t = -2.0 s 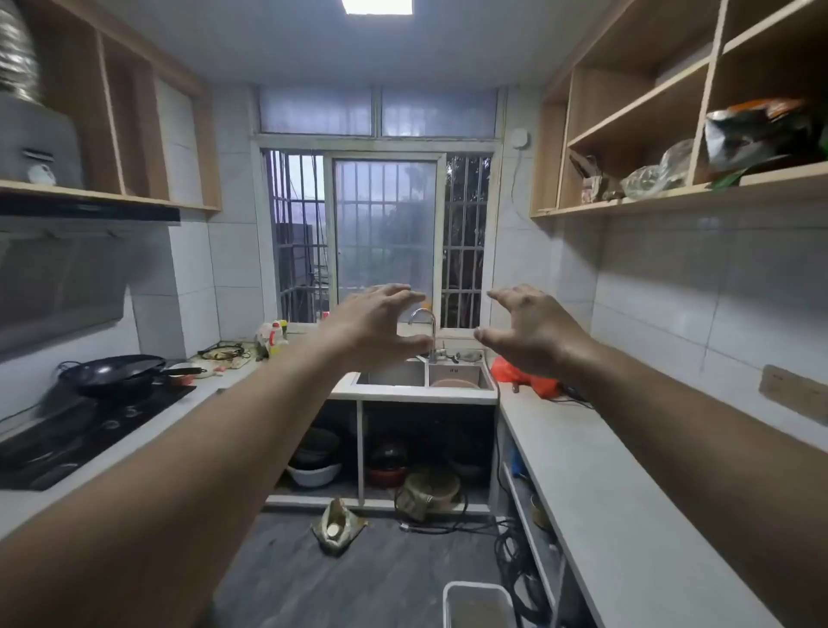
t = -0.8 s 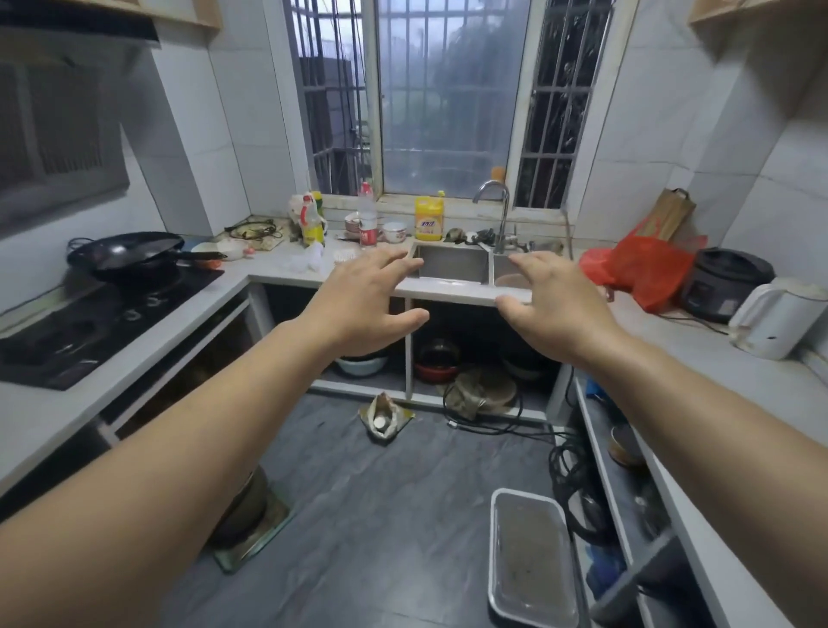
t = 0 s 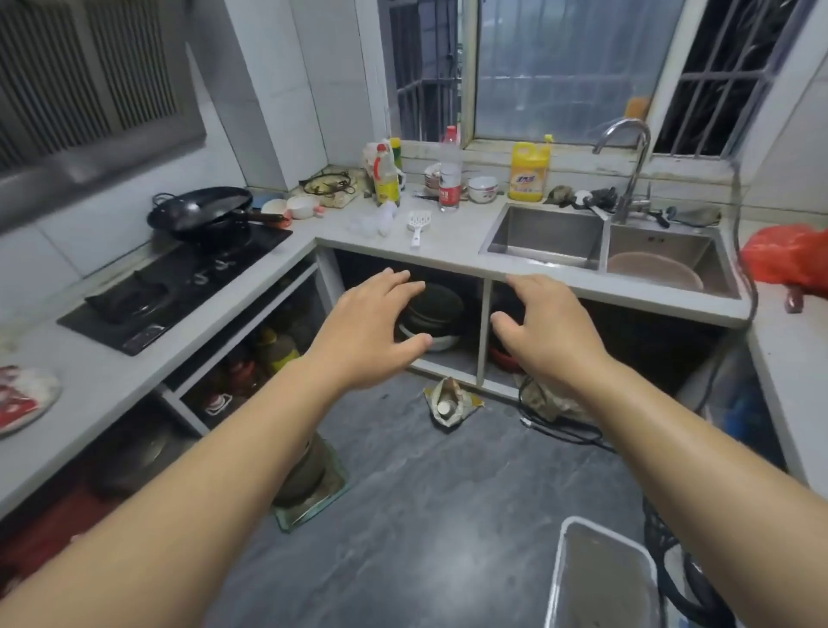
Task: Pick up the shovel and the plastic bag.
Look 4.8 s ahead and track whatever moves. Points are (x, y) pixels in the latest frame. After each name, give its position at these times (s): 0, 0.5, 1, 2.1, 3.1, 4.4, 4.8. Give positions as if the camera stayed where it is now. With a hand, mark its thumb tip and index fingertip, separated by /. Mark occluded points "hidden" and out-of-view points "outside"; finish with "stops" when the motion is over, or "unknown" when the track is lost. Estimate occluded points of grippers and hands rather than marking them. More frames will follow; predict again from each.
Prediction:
white slotted litter scoop: (417, 227) (417, 227) (417, 227) (417, 227) (417, 223) (357, 210) (339, 210)
left hand: (432, 333)/(423, 276) (346, 250)/(339, 213) (367, 221)/(365, 195) (401, 212)/(401, 206) (399, 228)/(407, 226) (371, 212)/(369, 212) (352, 212)/(349, 211)
right hand: (496, 313)/(507, 287) (388, 236)/(399, 212) (398, 210)/(409, 195) (421, 213)/(429, 215) (413, 233)/(418, 238) (392, 219)/(397, 223) (380, 206)/(389, 210)

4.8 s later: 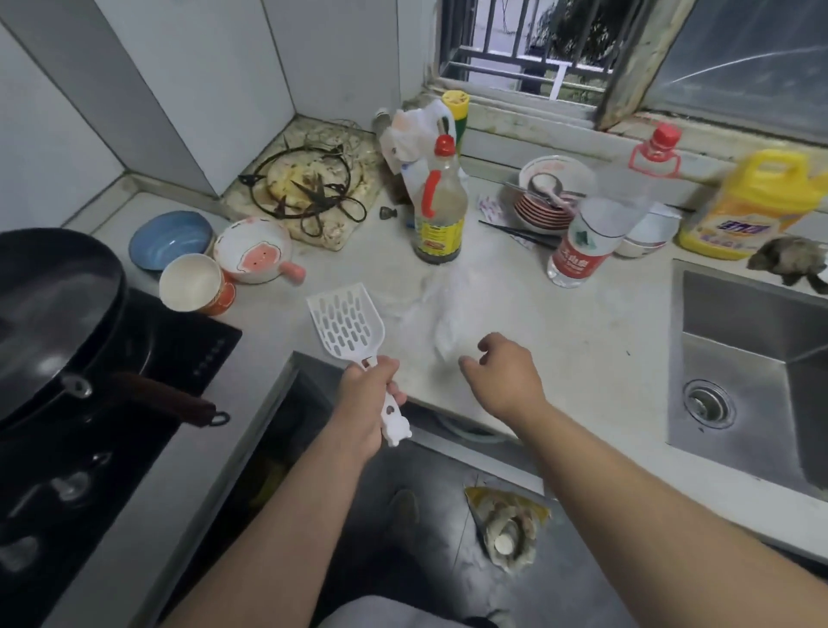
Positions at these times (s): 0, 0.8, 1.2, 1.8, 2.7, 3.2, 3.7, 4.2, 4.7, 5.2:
white slotted litter scoop: (356, 346) (382, 306) (443, 310) (680, 455) outside outside hidden hidden hidden outside
clear plastic bag: (440, 311) (445, 314) (500, 326) (787, 595) outside outside hidden hidden hidden hidden
left hand: (396, 367)/(388, 365) (411, 322)/(401, 322) (478, 325)/(476, 327) (781, 548)/(754, 523) outside outside unknown
right hand: (469, 356)/(484, 348) (475, 309)/(471, 317) (526, 333)/(515, 337) outside outside outside unknown

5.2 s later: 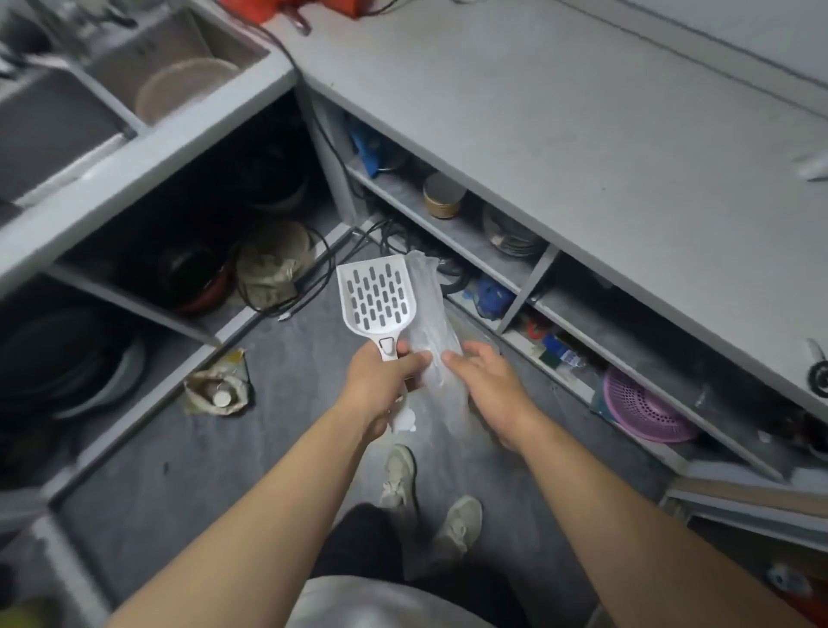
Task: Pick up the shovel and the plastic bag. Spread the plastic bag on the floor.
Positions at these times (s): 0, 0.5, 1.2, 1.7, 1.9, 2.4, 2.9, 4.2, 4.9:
white slotted litter scoop: (383, 324) (372, 338) (412, 357) (417, 340) (417, 335) (416, 347) (413, 347) (414, 362) (414, 362)
clear plastic bag: (437, 347) (411, 360) (433, 386) (432, 369) (436, 369) (444, 367) (445, 366) (386, 377) (378, 378)
left hand: (427, 361)/(406, 357) (398, 365)/(392, 358) (416, 372)/(416, 372) (417, 358)/(413, 362) (412, 345)/(414, 349) (416, 344)/(415, 339) (412, 343)/(411, 335) (377, 387)/(377, 376) (384, 392)/(372, 373)
right hand: (442, 351)/(457, 341) (413, 360)/(409, 356) (440, 395)/(437, 392) (439, 375)/(436, 374) (444, 374)/(441, 373) (450, 372)/(449, 374) (450, 373)/(448, 374) (387, 378)/(385, 374) (382, 374)/(382, 373)

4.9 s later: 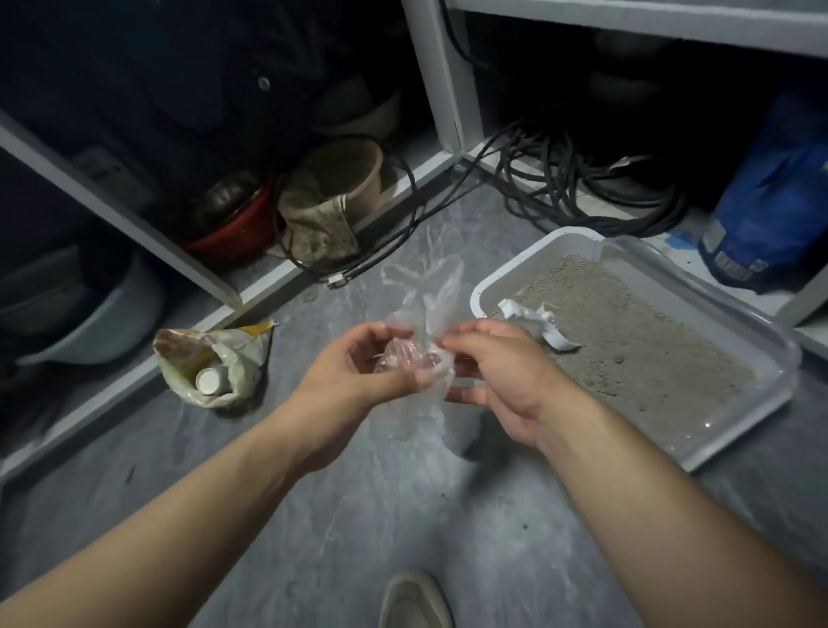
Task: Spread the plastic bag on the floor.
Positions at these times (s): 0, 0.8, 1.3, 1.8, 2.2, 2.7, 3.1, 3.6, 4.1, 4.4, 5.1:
clear plastic bag: (424, 347) (430, 348) (386, 355) (398, 427) (376, 419) (381, 430) (331, 449) (357, 430) (381, 418) (389, 417) (400, 421)
left hand: (430, 388)/(412, 336) (400, 405)/(400, 379) (341, 302)/(272, 251) (350, 346)/(368, 322) (326, 347)/(337, 313) (365, 315)/(360, 340) (340, 282)/(326, 296) (318, 268)/(311, 279) (325, 284)/(306, 282) (340, 310)/(316, 268) (394, 394)/(376, 329)
right hand: (437, 339)/(438, 338) (479, 357)/(474, 343) (413, 344)/(399, 335) (399, 335)/(391, 333) (423, 323)/(411, 321) (420, 334)/(414, 324) (331, 348)/(367, 333) (347, 389)/(392, 334) (467, 323)/(447, 328) (451, 324)/(443, 337) (462, 319)/(458, 338)

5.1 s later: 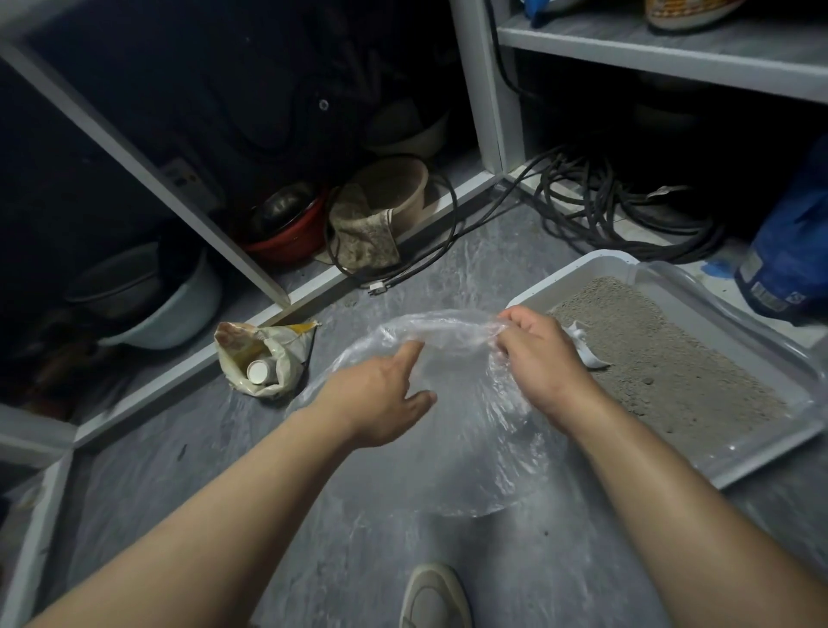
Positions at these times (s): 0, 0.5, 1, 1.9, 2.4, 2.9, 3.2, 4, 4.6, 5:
clear plastic bag: (440, 414) (432, 410) (424, 399) (401, 430) (385, 439) (390, 407) (396, 387) (408, 400) (443, 415) (419, 397)
left hand: (436, 391)/(422, 334) (417, 381)/(383, 354) (385, 344)/(366, 365) (402, 345)/(384, 352) (393, 356)/(366, 363) (380, 334)/(375, 327) (363, 320)/(359, 330) (407, 347)/(409, 336) (420, 424)/(424, 382) (413, 420)/(387, 361)
right hand: (501, 329)/(496, 345) (524, 329)/(506, 337) (500, 343)/(499, 334) (404, 514)/(424, 441) (365, 497)/(397, 412) (419, 448)/(425, 439) (429, 438)/(429, 415) (400, 443)/(385, 424) (432, 397)/(436, 365) (407, 359)/(407, 358)

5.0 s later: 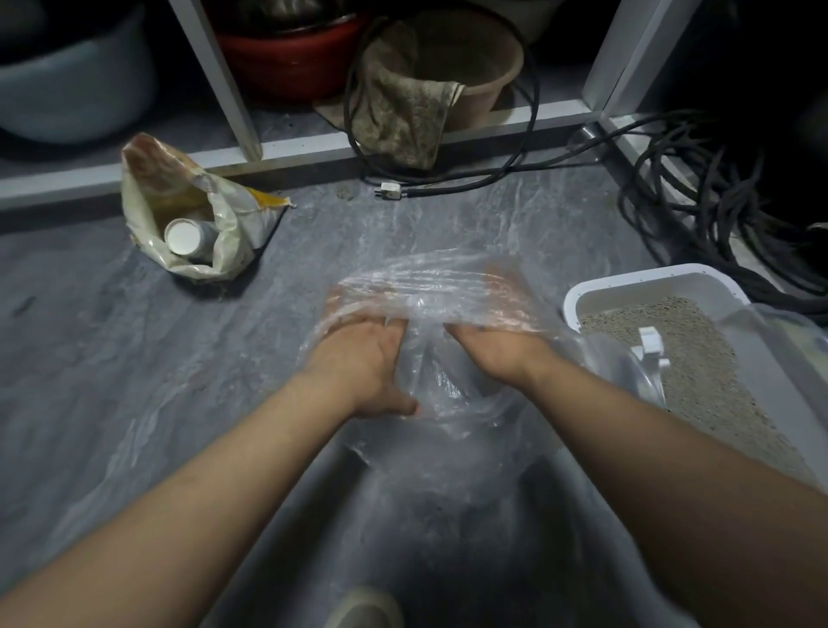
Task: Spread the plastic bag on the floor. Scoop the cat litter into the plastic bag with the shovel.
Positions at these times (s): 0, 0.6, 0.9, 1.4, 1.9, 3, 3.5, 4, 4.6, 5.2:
white slotted litter scoop: (655, 365) (655, 365) (655, 365) (655, 365) (655, 365) (655, 365) (655, 365) (645, 352) (701, 405) (707, 446)
clear plastic bag: (440, 375) (425, 378) (430, 377) (432, 369) (442, 376) (479, 395) (494, 405) (500, 388) stops
left hand: (424, 407)/(406, 305) (429, 295)/(441, 276) (438, 344)/(440, 308) (420, 363)/(412, 329) (440, 397)/(438, 366) (493, 444)/(488, 403) (566, 393)/(542, 367) (597, 384)/(562, 366) (660, 385)/(625, 384) (669, 396)/(624, 402)
right hand: (443, 315)/(436, 312) (425, 421)/(423, 376) (448, 384)/(449, 331) (445, 323)/(453, 326) (453, 414)/(449, 386) (512, 416)/(500, 404) (735, 350)/(695, 387) (649, 334)/(665, 367) (768, 440)/(777, 467) (794, 483)/(797, 506)

